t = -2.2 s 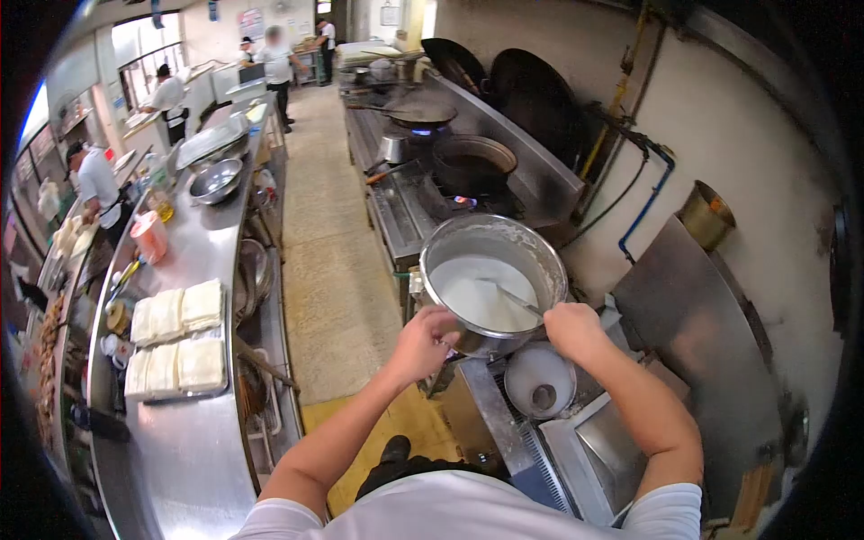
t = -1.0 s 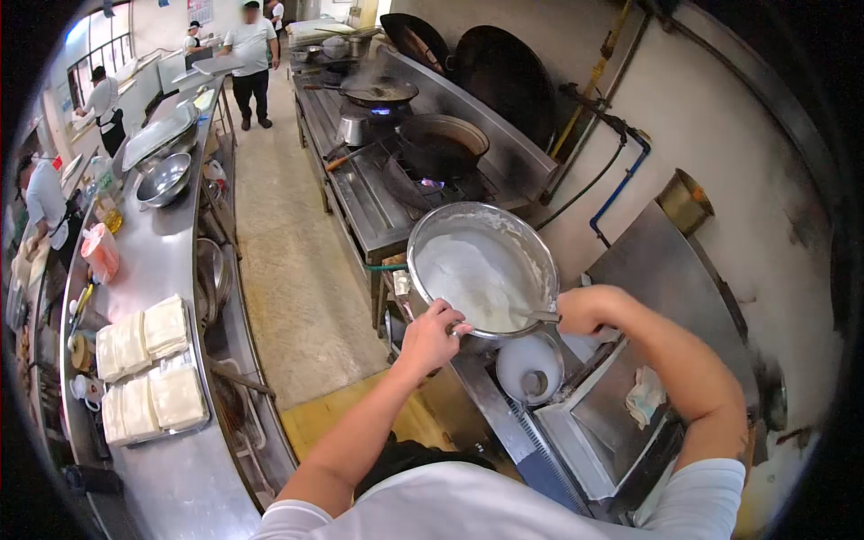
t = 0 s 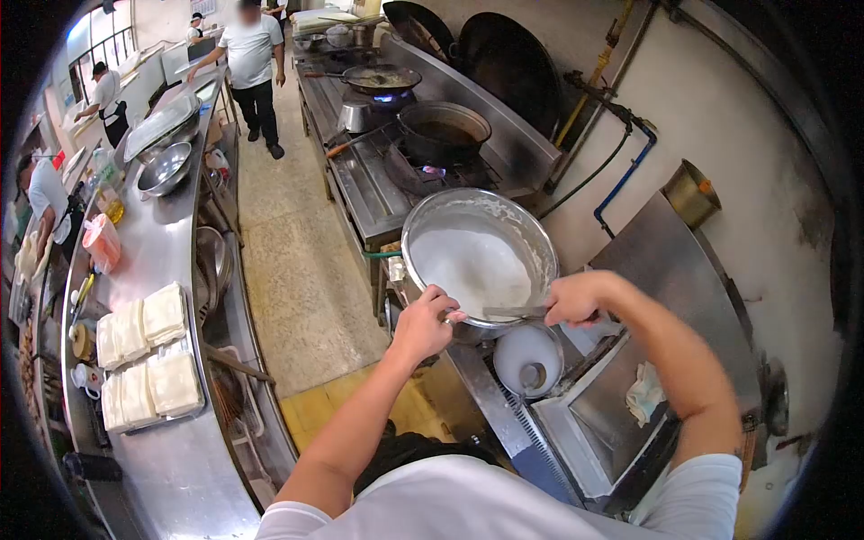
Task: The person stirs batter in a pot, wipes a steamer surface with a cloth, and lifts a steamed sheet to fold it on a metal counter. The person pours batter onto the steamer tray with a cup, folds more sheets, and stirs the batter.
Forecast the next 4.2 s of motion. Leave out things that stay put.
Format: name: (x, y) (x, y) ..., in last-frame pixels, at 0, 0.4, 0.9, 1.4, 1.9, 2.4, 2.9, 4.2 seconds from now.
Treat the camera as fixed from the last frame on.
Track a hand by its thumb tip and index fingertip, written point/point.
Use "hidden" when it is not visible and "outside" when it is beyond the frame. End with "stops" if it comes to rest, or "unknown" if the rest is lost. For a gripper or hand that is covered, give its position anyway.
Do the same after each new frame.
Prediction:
long metal ladle: (513, 312) (515, 281) (484, 290) (521, 311) (528, 299) (499, 303) (513, 280) (470, 303)
right hand: (554, 323)/(563, 329) (552, 329)/(552, 323) (519, 333)/(525, 327) (557, 323)/(571, 329) (563, 332)/(570, 335) (524, 327)/(533, 339) (543, 356)/(540, 364) (504, 336)/(506, 338)

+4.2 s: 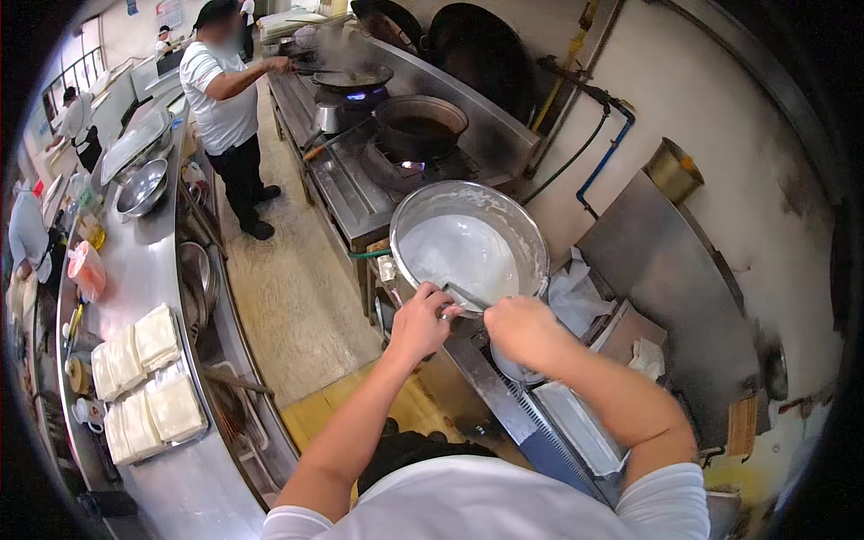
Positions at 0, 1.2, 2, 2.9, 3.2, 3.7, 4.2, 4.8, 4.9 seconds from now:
long metal ladle: (466, 297) (492, 282) (518, 270) (513, 309) stops
steel steamer lid: (624, 358) (624, 358) (624, 358) (624, 358) (626, 377) (637, 372) (643, 374) (288, 519) (250, 529)
blue and white folded towel: (647, 358) (647, 358) (647, 358) (647, 358) (650, 367) (660, 364) (674, 375) outside outside
left hand: (459, 309)/(450, 304) (461, 310)/(452, 306) (459, 311)/(454, 302) (613, 420)/(616, 405) (609, 426)/(610, 412) (583, 431)/(586, 418) (545, 474)/(550, 464) outside outside
right hand: (504, 327)/(506, 328) (528, 325)/(529, 347) (537, 343)/(542, 332) (656, 390)/(665, 384) (656, 365)/(662, 364) (666, 366)/(677, 362) (682, 393)/(701, 373) outside outside

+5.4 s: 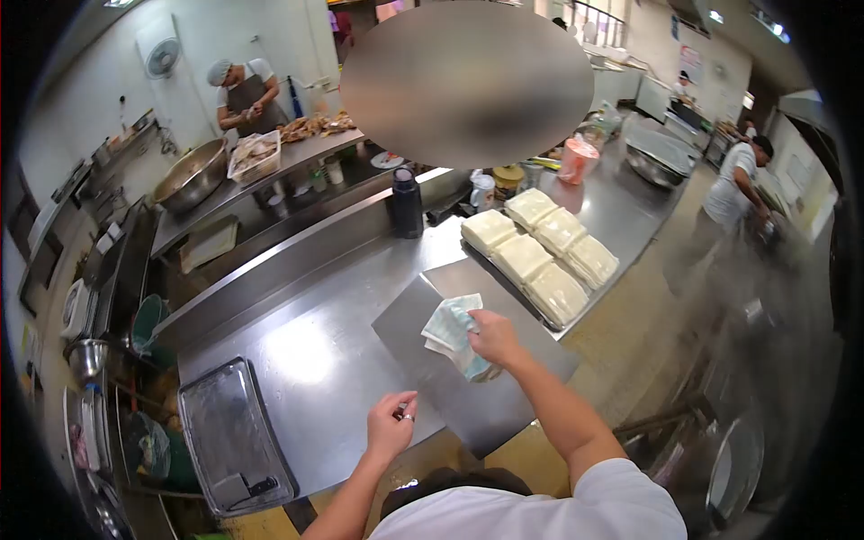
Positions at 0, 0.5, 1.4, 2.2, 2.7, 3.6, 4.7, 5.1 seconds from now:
steel steamer lid: (473, 354) (463, 326) (460, 319) stops
blue and white folded towel: (459, 335) (454, 307) (464, 305) stops
left hand: (414, 405)/(415, 397) (416, 396)/(414, 386) (485, 443)/(493, 434) outside outside unknown
right hand: (471, 331)/(472, 314) (464, 298)/(464, 285) (505, 454)/(520, 442) outside unknown

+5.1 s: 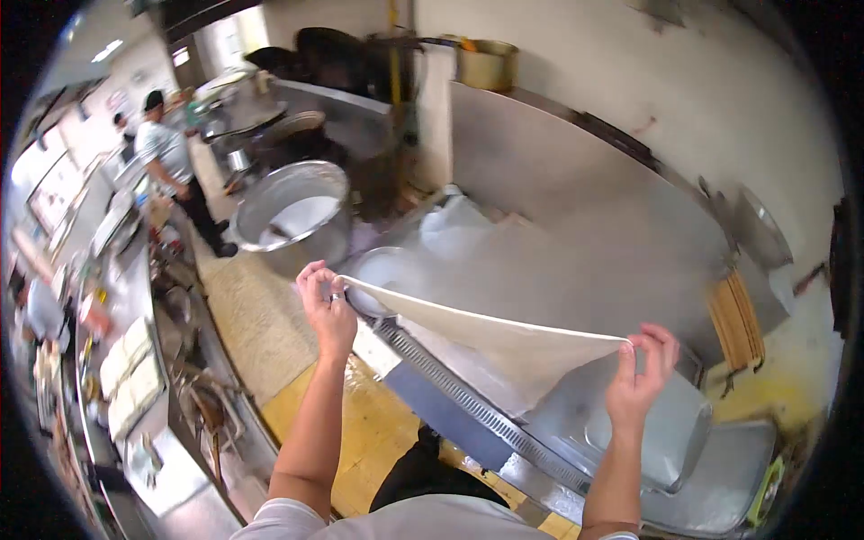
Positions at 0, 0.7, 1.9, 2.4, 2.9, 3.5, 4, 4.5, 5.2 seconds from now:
white cloth with steamed rice sheet: (493, 348) (186, 498) hidden outside outside stops
right hand: (627, 345)/(632, 345) (108, 442)/(102, 442) (110, 513)/(110, 511) (193, 516)/(191, 515) outside outside outside outside (175, 534)/(174, 536)

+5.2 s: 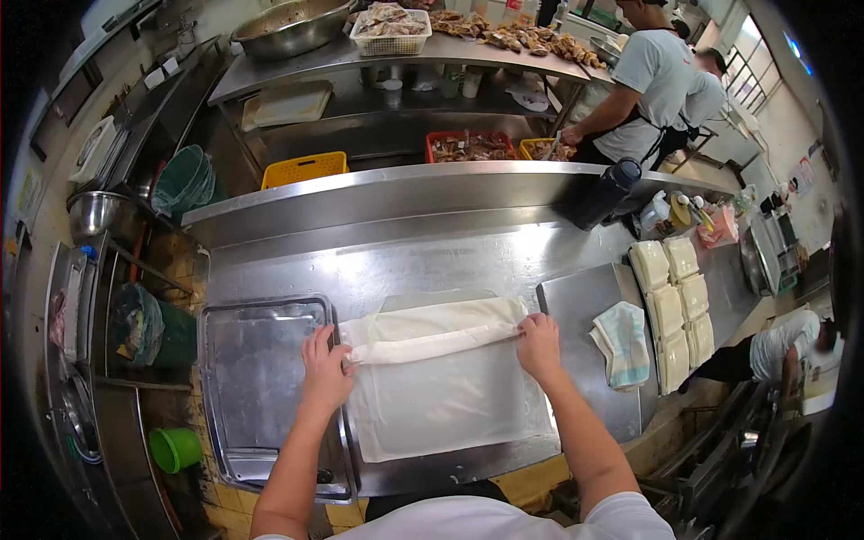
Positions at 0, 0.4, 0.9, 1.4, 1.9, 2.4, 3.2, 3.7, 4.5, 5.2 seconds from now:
white cloth with steamed rice sheet: (445, 375) (448, 376) (438, 376) (436, 381) (459, 424) (474, 453) (474, 453) (474, 453) hidden hidden
left hand: (347, 367)/(348, 353) (369, 345)/(357, 319) (368, 297)/(340, 271) (368, 351)/(361, 348) (410, 501)/(406, 485) (512, 530)/(521, 515) outside outside outside outside
right hand: (523, 335)/(520, 328) (504, 296)/(517, 278) (505, 354)/(516, 335) (493, 335)/(493, 318) (530, 462)/(530, 451) (546, 519)/(556, 506) outside outside outside unknown

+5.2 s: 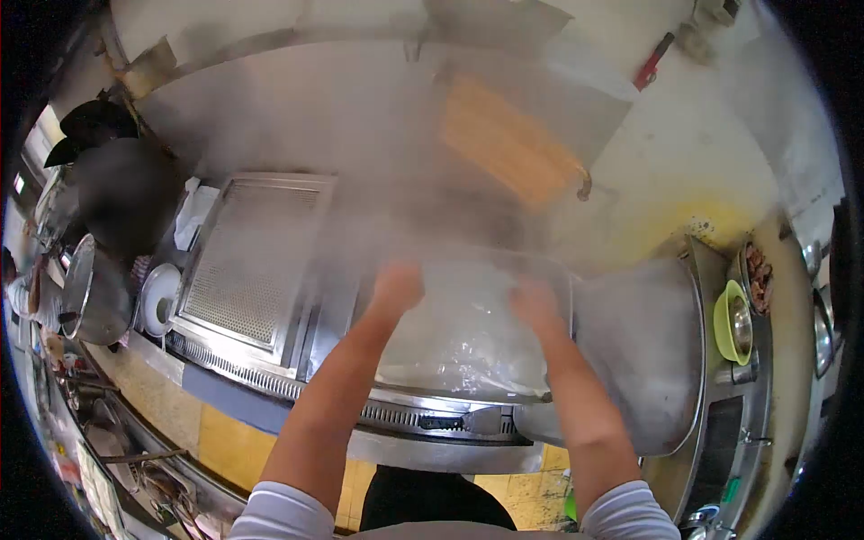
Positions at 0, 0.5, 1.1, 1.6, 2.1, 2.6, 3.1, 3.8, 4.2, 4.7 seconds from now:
wet white steaming cloth: (463, 331) (464, 326) (515, 302) (427, 311) (112, 282) (76, 254) (73, 304) (229, 323) (244, 295) (255, 280)
left hand: (410, 284)/(411, 278) (393, 275)/(397, 271) (307, 251)/(301, 248) (83, 244)/(85, 230) unknown
right hand: (514, 294)/(522, 291) (554, 298)/(549, 288) (699, 263)/(688, 262) (826, 194)/(810, 186) unknown

